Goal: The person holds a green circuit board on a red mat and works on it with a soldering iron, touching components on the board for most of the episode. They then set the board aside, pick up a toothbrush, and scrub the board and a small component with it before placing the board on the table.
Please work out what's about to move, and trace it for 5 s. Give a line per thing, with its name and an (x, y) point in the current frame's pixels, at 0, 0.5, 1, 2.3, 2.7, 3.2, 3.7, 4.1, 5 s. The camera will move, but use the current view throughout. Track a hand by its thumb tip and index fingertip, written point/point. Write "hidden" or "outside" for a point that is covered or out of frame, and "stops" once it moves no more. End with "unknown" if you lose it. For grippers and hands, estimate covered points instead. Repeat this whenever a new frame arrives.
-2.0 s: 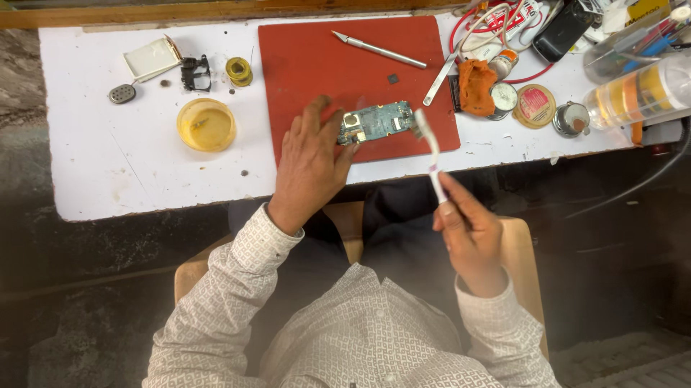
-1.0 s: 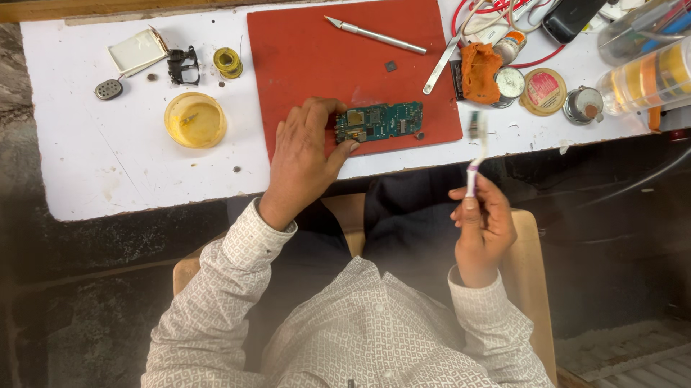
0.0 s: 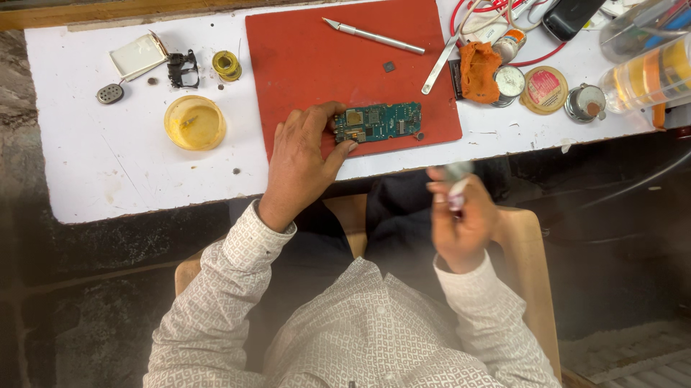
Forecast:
white and purple toothbrush: (457, 192) (344, 151) (348, 147) (377, 215) (372, 212) (370, 211) stops
right hand: (438, 188)/(435, 188) (382, 174)/(385, 175) (389, 173)/(390, 174) (373, 219)/(363, 217) (370, 218)/(360, 215) (367, 217)/(358, 215) stops

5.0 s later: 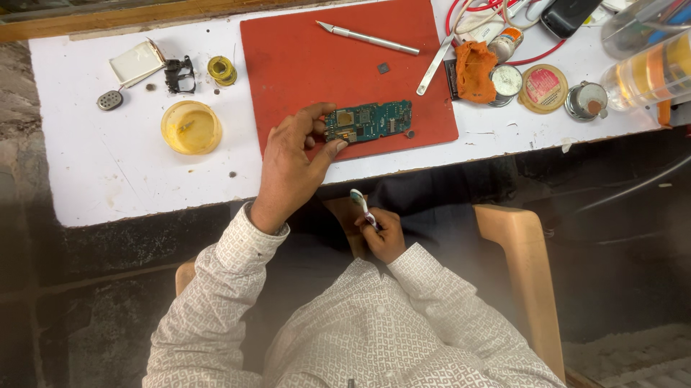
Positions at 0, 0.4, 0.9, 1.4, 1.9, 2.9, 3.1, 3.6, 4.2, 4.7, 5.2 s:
green circuit board: (368, 122) (314, 91) (86, 148) (109, 140) (107, 148) stops
white and purple toothbrush: (365, 209) (369, 206) (366, 203) (366, 204) (366, 213) (443, 76) (458, 78) (458, 82) stops
small square gray chip: (383, 68) (383, 68) (383, 68) (383, 68) (383, 68) (383, 68) (387, 68) (381, 90) (376, 114) stops
left hand: (341, 145)/(331, 108) (281, 121)/(262, 79) (54, 171)/(36, 136) (88, 159)/(58, 121) (167, 151)/(150, 126) (388, 72)/(382, 61) (398, 61)/(388, 57) (391, 64)/(386, 65) (371, 112)/(374, 111) (361, 115)/(366, 110) (372, 113)/(366, 111)
right hand: (362, 217)/(354, 217) (363, 217)/(353, 216) (364, 218)/(355, 217) (361, 215)/(352, 215) (364, 224)/(355, 225) (451, 90)/(451, 71) (460, 91)/(464, 71) (461, 90)/(466, 74) (465, 90)/(469, 78) (462, 93)/(467, 81) (458, 91)/(464, 77)

